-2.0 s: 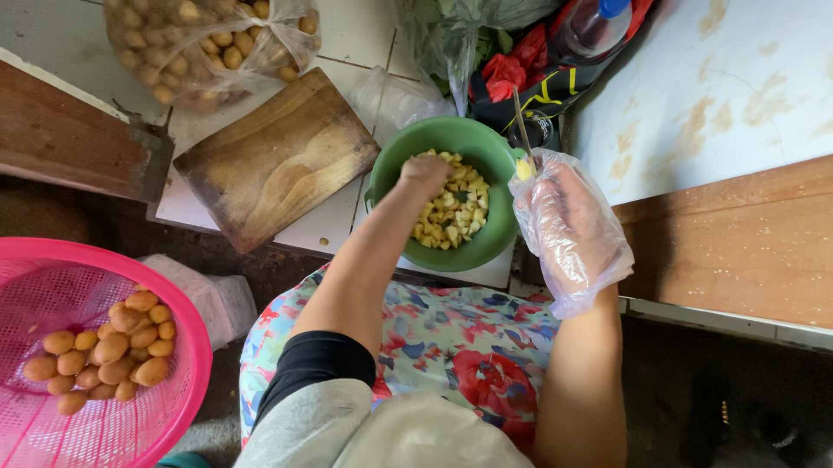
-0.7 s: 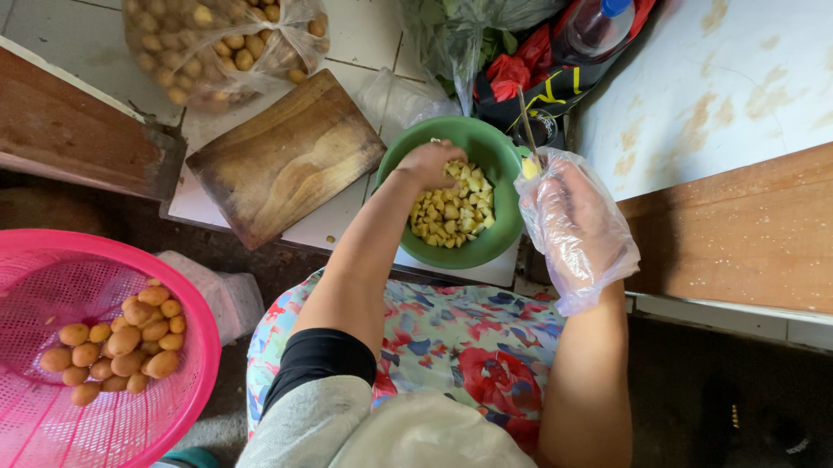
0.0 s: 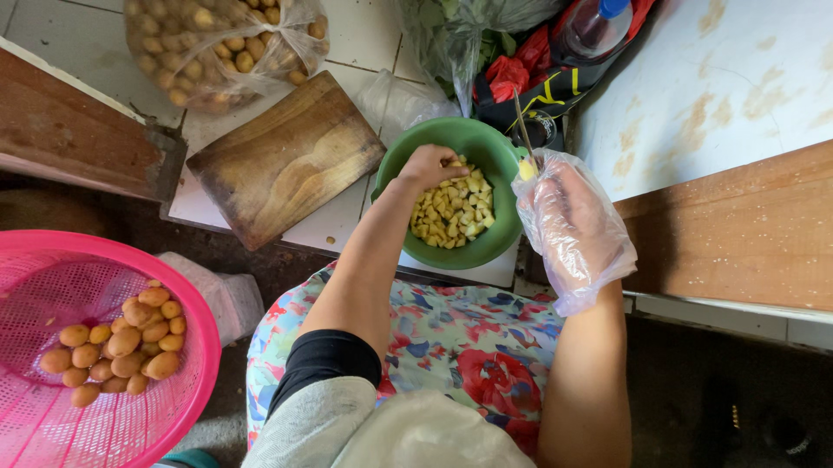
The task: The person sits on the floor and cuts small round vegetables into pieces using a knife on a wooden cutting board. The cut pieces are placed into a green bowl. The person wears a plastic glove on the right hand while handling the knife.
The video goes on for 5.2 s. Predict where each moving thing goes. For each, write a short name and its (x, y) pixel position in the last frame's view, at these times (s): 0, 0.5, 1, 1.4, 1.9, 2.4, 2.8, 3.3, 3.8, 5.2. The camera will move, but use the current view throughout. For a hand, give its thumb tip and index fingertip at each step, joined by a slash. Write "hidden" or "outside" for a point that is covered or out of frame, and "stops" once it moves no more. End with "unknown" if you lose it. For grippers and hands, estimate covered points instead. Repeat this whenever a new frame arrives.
kitchen knife: (523, 127) (518, 128) (508, 132) (508, 131) (507, 131) (503, 138) (504, 137) (505, 135) (506, 129) (472, 105)
small peeled potato: (527, 169) (521, 169) (514, 171) (516, 169) (515, 171) (511, 173) (513, 175) (514, 173) (512, 170) hidden
left hand: (465, 175)/(454, 166) (469, 186)/(463, 166) (452, 208)/(460, 202) (460, 202)/(462, 184) (459, 189)/(452, 174) (428, 189)/(423, 170) (416, 202)/(414, 189) (435, 182)/(442, 169) (453, 129)/(458, 123) (443, 124)/(455, 108)
right hand: (542, 186)/(531, 167) (536, 185)/(526, 169) (528, 185)/(520, 169) (529, 187)/(523, 167) (527, 186)/(522, 166) (524, 189)/(515, 167) (524, 188)/(515, 168) (527, 189)/(517, 168) (527, 179)/(519, 157) (489, 143)/(489, 122)

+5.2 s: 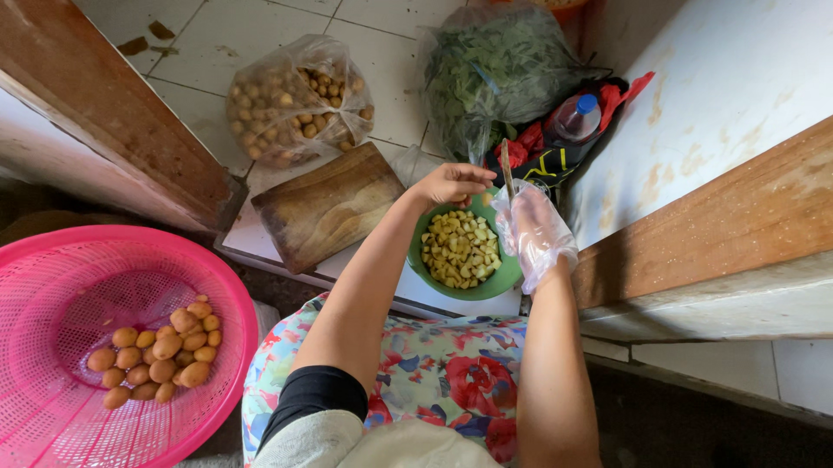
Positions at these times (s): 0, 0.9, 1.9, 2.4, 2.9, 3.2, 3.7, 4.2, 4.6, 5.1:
kitchen knife: (508, 174) (391, 201) (378, 217) (377, 217) (384, 225) (388, 216) (377, 217) (377, 218) (381, 222) (393, 227)
left hand: (484, 189)/(493, 180) (384, 224)/(372, 209) (373, 225)/(368, 215) (374, 225)/(370, 216) (377, 223)/(371, 209) (373, 221)/(363, 208) (369, 223)/(365, 213) (371, 223)/(367, 214) (372, 222)/(369, 206) (375, 229)/(374, 212)
right hand: (518, 201)/(519, 188) (402, 217)/(398, 226) (396, 234)/(388, 222) (394, 239)/(387, 224) (392, 244)/(390, 230) (400, 239)/(394, 226) (397, 239)/(387, 223) (391, 239)/(386, 227) (391, 244)/(388, 233) (414, 246)/(414, 241)

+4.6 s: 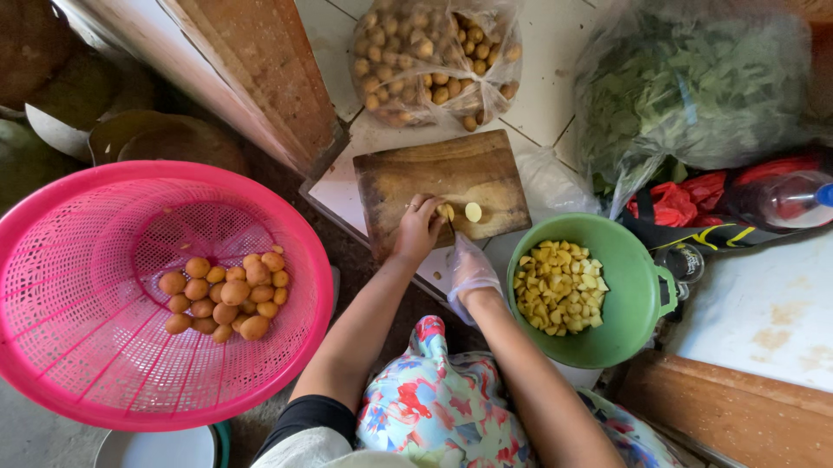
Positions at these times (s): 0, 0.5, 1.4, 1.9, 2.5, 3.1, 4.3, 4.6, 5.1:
kitchen knife: (450, 222) (464, 236) (444, 222) (445, 230) (615, 177) (625, 183) (454, 222) stops
small peeled potato: (444, 212) (442, 217) (436, 218) (440, 216) (477, 230) (456, 224) (442, 217) (446, 217) (450, 219)
left hand: (440, 220)/(444, 201) (442, 227)/(447, 209) (433, 225)/(432, 213) (436, 225)/(434, 212) (482, 243)/(482, 223) (449, 226)/(455, 215) (442, 224)/(440, 219) (440, 223)/(440, 219) (441, 224)/(454, 209)
right hand: (454, 252)/(453, 236) (481, 268)/(482, 259) (459, 252)/(455, 233) (449, 254)/(451, 251) (607, 218)/(603, 195) (617, 219)/(614, 193) (473, 246)/(469, 235) (472, 243)/(474, 240) (471, 251)/(470, 241)

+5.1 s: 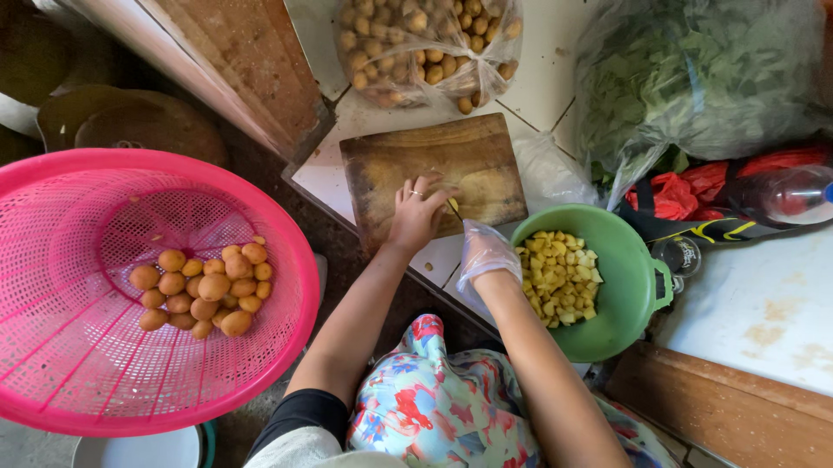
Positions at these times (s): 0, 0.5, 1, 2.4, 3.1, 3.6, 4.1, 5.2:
kitchen knife: (457, 212) (464, 229) (468, 214) (456, 210) (516, 162) (720, 164) (521, 154) (439, 166)
small peeled potato: (450, 204) (451, 209) (452, 208) (455, 208) (448, 209) (560, 261) hidden hidden
left hand: (441, 209)/(454, 194) (445, 213)/(455, 201) (448, 221)/(449, 202) (445, 214)/(451, 205) (453, 219)/(453, 201) (553, 270)/(568, 254) (390, 230)/(394, 214) (231, 239)/(222, 236)
right hand: (472, 239)/(471, 227) (488, 262)/(482, 248) (468, 249)/(475, 239) (457, 237)/(459, 234) (518, 211)/(521, 189) (702, 209)/(705, 176) (540, 174)/(518, 199) (456, 201)/(442, 201)

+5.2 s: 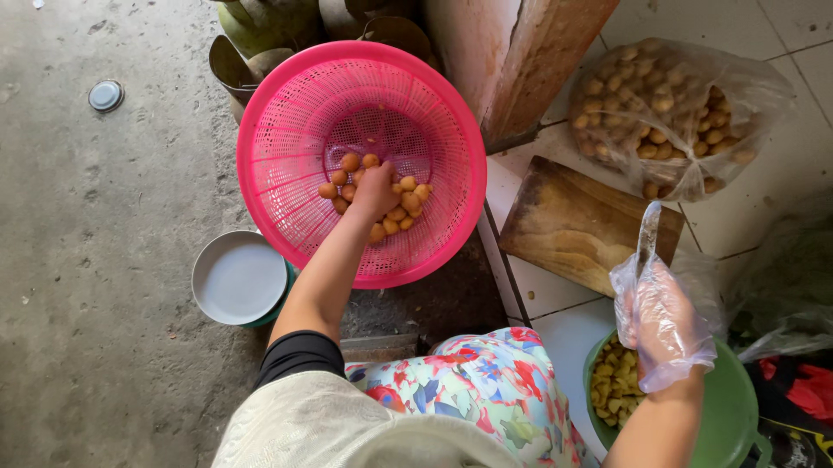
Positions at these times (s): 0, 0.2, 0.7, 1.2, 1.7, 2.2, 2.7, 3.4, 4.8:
kitchen knife: (647, 239) (642, 246) (638, 249) (651, 255) (601, 271) (574, 263) (579, 262) stops
small peeled potato: hidden hidden (421, 184) (481, 212) (569, 250) (569, 253) (577, 255) (587, 256) (576, 258)
left hand: (396, 185)/(392, 179) (401, 191)/(399, 178) (422, 191)/(418, 174) (466, 217)/(477, 195) (563, 259)/(575, 240) (563, 259)/(571, 244) (566, 258)/(573, 247) (574, 264)/(585, 248) (566, 267)/(576, 256)
right hand: (643, 276)/(625, 268) (638, 283)/(626, 269) (637, 276)/(615, 283) (643, 290)/(629, 279) (595, 303)/(601, 289) (572, 295)/(573, 287) (581, 285)/(581, 282) (562, 300)/(576, 285) (578, 287)/(569, 294)

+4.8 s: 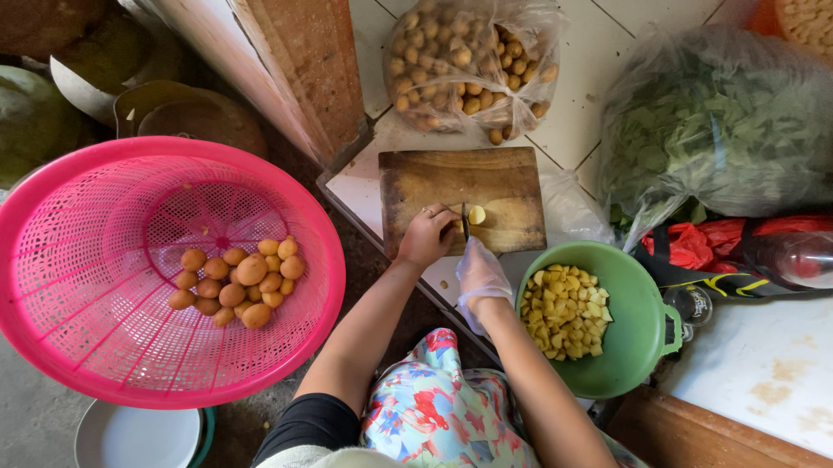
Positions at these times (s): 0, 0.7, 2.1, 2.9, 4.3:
kitchen knife: (465, 224) (464, 241) (458, 235) (573, 199) (457, 227)
left hand: (454, 232)/(457, 218) (453, 233)/(468, 222) (450, 235)/(449, 224) (484, 242)/(481, 226) (444, 227)/(446, 217)
right hand: (470, 246)/(469, 254) (473, 274)/(475, 265) (470, 269)/(469, 256) (576, 230)/(572, 208) (472, 258)/(470, 253)

